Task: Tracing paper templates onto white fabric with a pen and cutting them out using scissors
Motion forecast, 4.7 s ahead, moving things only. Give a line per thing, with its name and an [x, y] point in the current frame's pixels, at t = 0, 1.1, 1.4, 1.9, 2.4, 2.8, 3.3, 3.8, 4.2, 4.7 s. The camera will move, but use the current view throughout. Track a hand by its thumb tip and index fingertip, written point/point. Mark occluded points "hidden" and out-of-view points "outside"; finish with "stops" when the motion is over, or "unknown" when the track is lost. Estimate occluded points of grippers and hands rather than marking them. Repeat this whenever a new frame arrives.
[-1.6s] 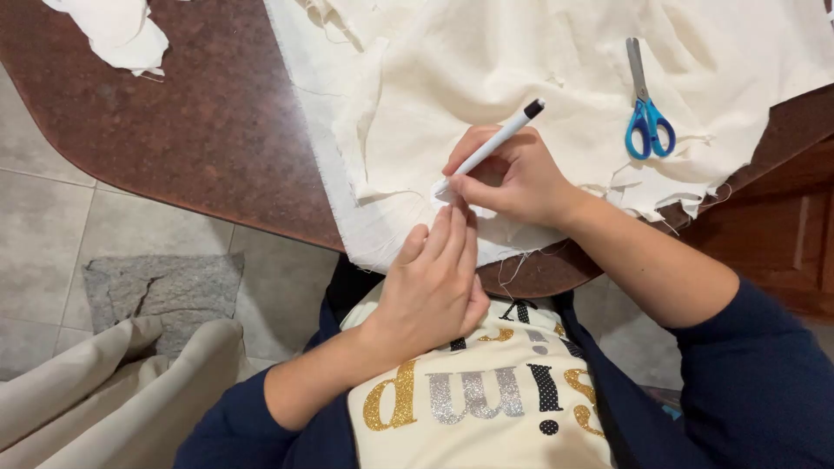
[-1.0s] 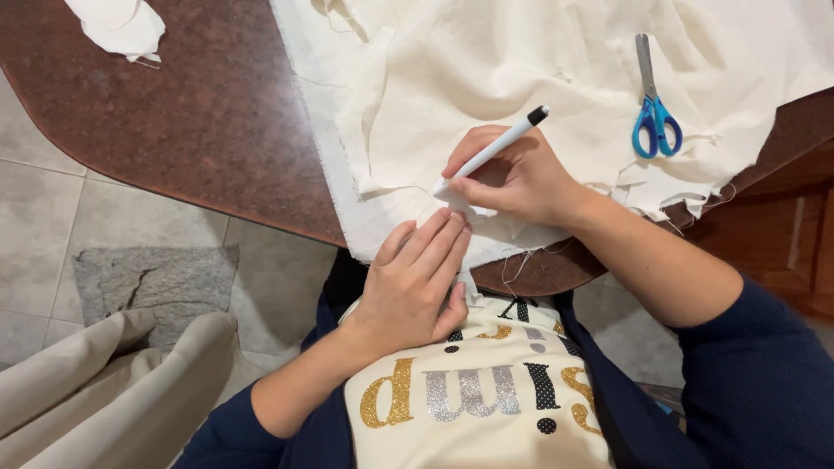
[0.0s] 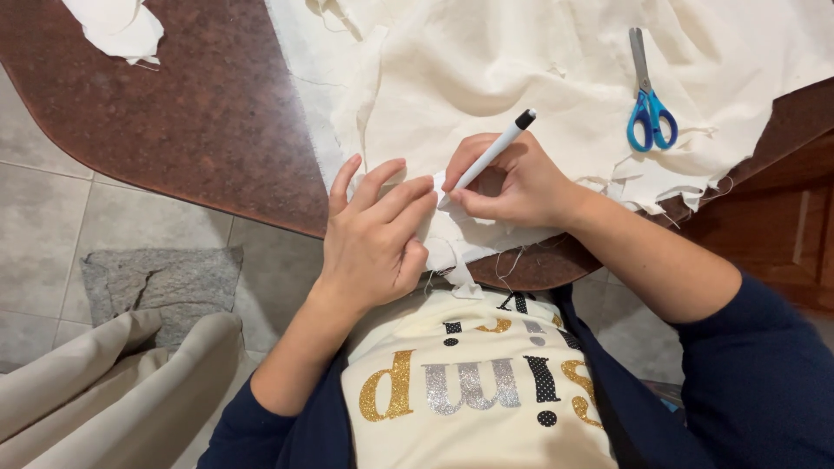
white pen with black end: [489, 156] [542, 121] [581, 71] [244, 113] [223, 93] stops
blue-handled scissors: [646, 96] [646, 96] [646, 96] [646, 96] [638, 93] [632, 103] [620, 239] [581, 248] [561, 222] [562, 222]
small white paper template: [442, 190] [461, 191] [464, 181] [197, 111] [190, 107] stops
large cream fabric sheet: [563, 81] [563, 81] [563, 81] [563, 81] [563, 81] [621, 87] [689, 42] [654, 36] [622, 40] [608, 44]
left hand: [412, 235]/[434, 202] [453, 222]/[442, 193] [432, 200]/[435, 212] [160, 142]/[178, 120] [409, 236]/[410, 202] [411, 197]/[432, 167] [569, 163]/[566, 92] [570, 159]/[556, 74] [569, 167]/[553, 88] [568, 167]/[554, 90]
right hand: [450, 192]/[444, 190] [490, 169]/[489, 164] [516, 104]/[522, 82] [256, 147]/[240, 100] [630, 104]/[638, 92] [636, 135]/[652, 129] [615, 262]/[630, 243] [591, 273]/[565, 274] [567, 234]/[544, 255] [565, 235]/[548, 263]

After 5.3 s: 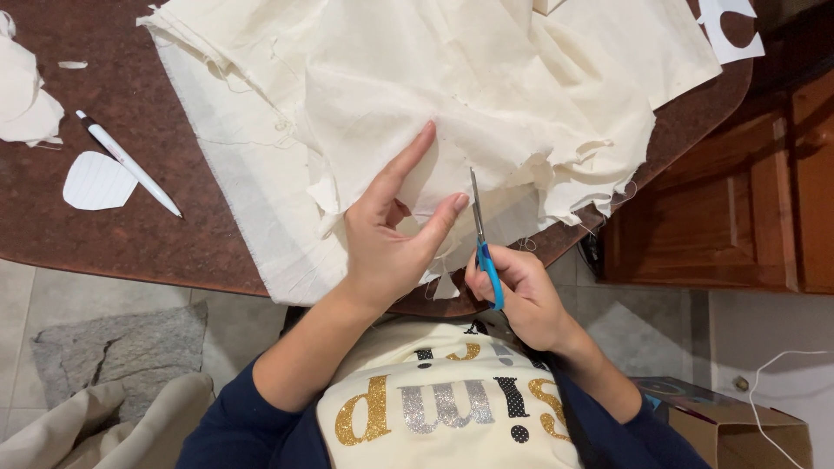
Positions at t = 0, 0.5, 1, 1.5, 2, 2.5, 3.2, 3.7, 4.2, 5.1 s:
left hand: [462, 196]/[426, 129] [470, 205]/[438, 135] [475, 213]/[448, 143] [478, 221]/[457, 148] [468, 207]/[453, 149] [474, 213]/[455, 150] [470, 222]/[459, 154] [464, 223]/[452, 150] [458, 232]/[456, 158] [436, 221]/[434, 159]

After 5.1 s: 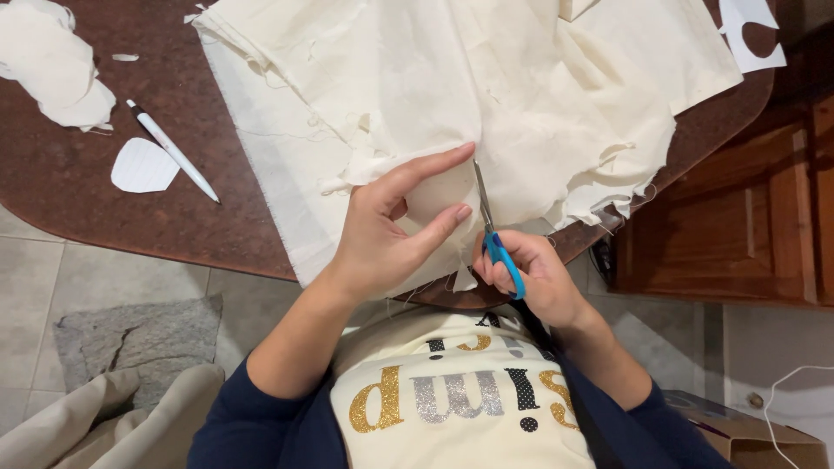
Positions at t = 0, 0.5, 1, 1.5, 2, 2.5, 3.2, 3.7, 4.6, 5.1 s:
blue-handled scissors: [494, 237] [485, 237] [468, 231] [472, 230] [477, 226] [472, 223] [471, 226] [464, 226] [488, 178] [486, 185]
large cream fabric sheet: [489, 99] [471, 100] [447, 97] [433, 98] [425, 106] [430, 107] [437, 110] [436, 113] [596, 49] [565, 41]
left hand: [465, 208]/[467, 147] [442, 210]/[440, 142] [421, 219]/[422, 148] [410, 223]/[416, 155] [403, 232]/[413, 160] [404, 237]/[425, 170] [413, 241]/[434, 168] [416, 240]/[434, 168] [472, 129]/[516, 72] [460, 148]/[495, 93]
right hand: [489, 260]/[488, 279] [479, 265]/[493, 282] [461, 257]/[483, 271] [470, 258]/[498, 266] [487, 256]/[514, 259] [485, 253]/[513, 254] [483, 256]/[506, 259] [471, 255]/[497, 259] [487, 207]/[488, 228] [483, 207]/[479, 226]

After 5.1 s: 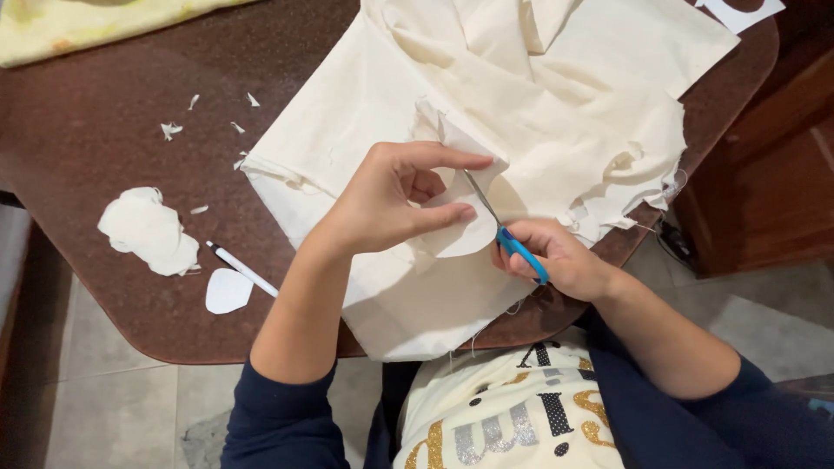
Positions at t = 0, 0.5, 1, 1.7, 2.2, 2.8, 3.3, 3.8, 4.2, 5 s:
blue-handled scissors: [503, 232] [505, 230] [507, 235] [513, 245] [517, 245] [524, 192] [531, 191] [504, 261] [471, 264] [471, 266]
large cream fabric sheet: [515, 117] [513, 121] [510, 119] [509, 123] [500, 134] [480, 128] stops
small petal-shaped fabric piece: hidden hidden hidden hidden hidden [461, 184] [463, 174] [430, 242] [401, 263] [396, 271]
left hand: [465, 214]/[479, 163] [474, 218]/[491, 164] [468, 220]/[488, 164] [470, 239]/[495, 184] [465, 251]/[495, 206] [386, 145]/[378, 130] [491, 199]/[444, 147] [459, 253]/[393, 215] [440, 273]/[359, 242] [440, 283]/[355, 252]
right hand: [505, 254]/[510, 269] [506, 253]/[514, 270] [505, 258]/[520, 270] [516, 271]/[538, 279] [528, 268]/[551, 271] [558, 218]/[555, 235] [554, 210]/[547, 237] [520, 291]/[517, 305] [486, 299]/[491, 302] [489, 300]/[493, 295]

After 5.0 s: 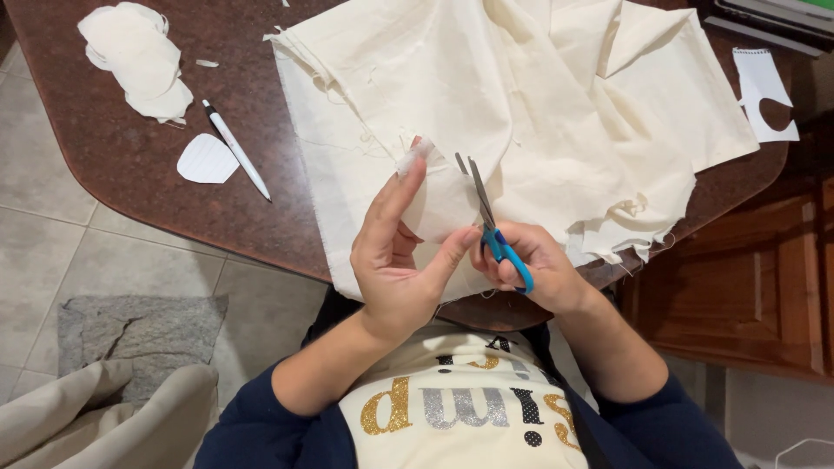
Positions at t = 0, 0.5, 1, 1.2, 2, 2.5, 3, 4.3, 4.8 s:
blue-handled scissors: [493, 232] [508, 237] [495, 236] [495, 238] [505, 241] [509, 244] [515, 250] [503, 252] [502, 254]
small petal-shaped fabric piece: [442, 199] [436, 200] [426, 203] [422, 202] [429, 211] [435, 219] [439, 225] [451, 240] [457, 246]
left hand: [474, 230]/[415, 162] [460, 225]/[420, 166] [451, 220]/[414, 164] [447, 219]/[405, 164] [458, 226]/[429, 165] [465, 237]/[439, 173] [466, 244]/[453, 178] [474, 266]/[462, 173] [483, 274]/[468, 180]
right hand: [502, 267]/[495, 268] [516, 271]/[527, 277] [504, 271]/[500, 274] [505, 273]/[513, 278] [513, 275]/[526, 275] [515, 277]/[533, 276] [533, 286]/[554, 278] [522, 287]/[541, 277] [514, 285]/[535, 284]

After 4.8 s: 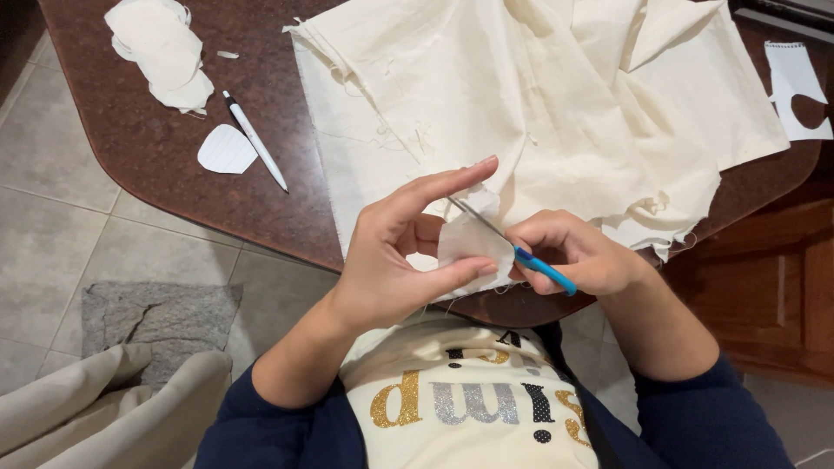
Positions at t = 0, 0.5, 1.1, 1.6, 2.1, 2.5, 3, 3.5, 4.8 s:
white pen with black end: [257, 142] [257, 142] [257, 142] [257, 142] [257, 142] [257, 142] [257, 142] [252, 123] [602, 222]
blue-handled scissors: [516, 249] [514, 249] [498, 231] [539, 204] [530, 188] [432, 179] [350, 171] [357, 175] hidden
small white paper template: [227, 150] [227, 150] [227, 150] [227, 150] [227, 150] [221, 141] [212, 141] [217, 136] [250, 139]
large cream fabric sheet: [537, 117] [537, 117] [537, 117] [537, 117] [537, 117] [537, 117] [537, 117] [537, 117] [528, 145]
small petal-shaped fabric piece: [470, 240] [478, 247] [436, 279] [479, 223] [150, 61] hidden hidden hidden hidden
left hand: [496, 269]/[483, 173] [500, 273]/[493, 181] [462, 293]/[443, 197] [499, 248]/[472, 126] [130, 47]/[103, 24] [217, 152]/[210, 145] [245, 187]/[231, 161] [242, 183]/[232, 157] [353, 117]/[356, 96]
right hand: [527, 281]/[549, 280] [534, 283]/[532, 279] [504, 251]/[433, 212] [492, 229]/[522, 210] [520, 223]/[524, 220] [423, 224]/[476, 230] [374, 197]/[388, 191] [257, 147]/[293, 157] [578, 200]/[575, 195]

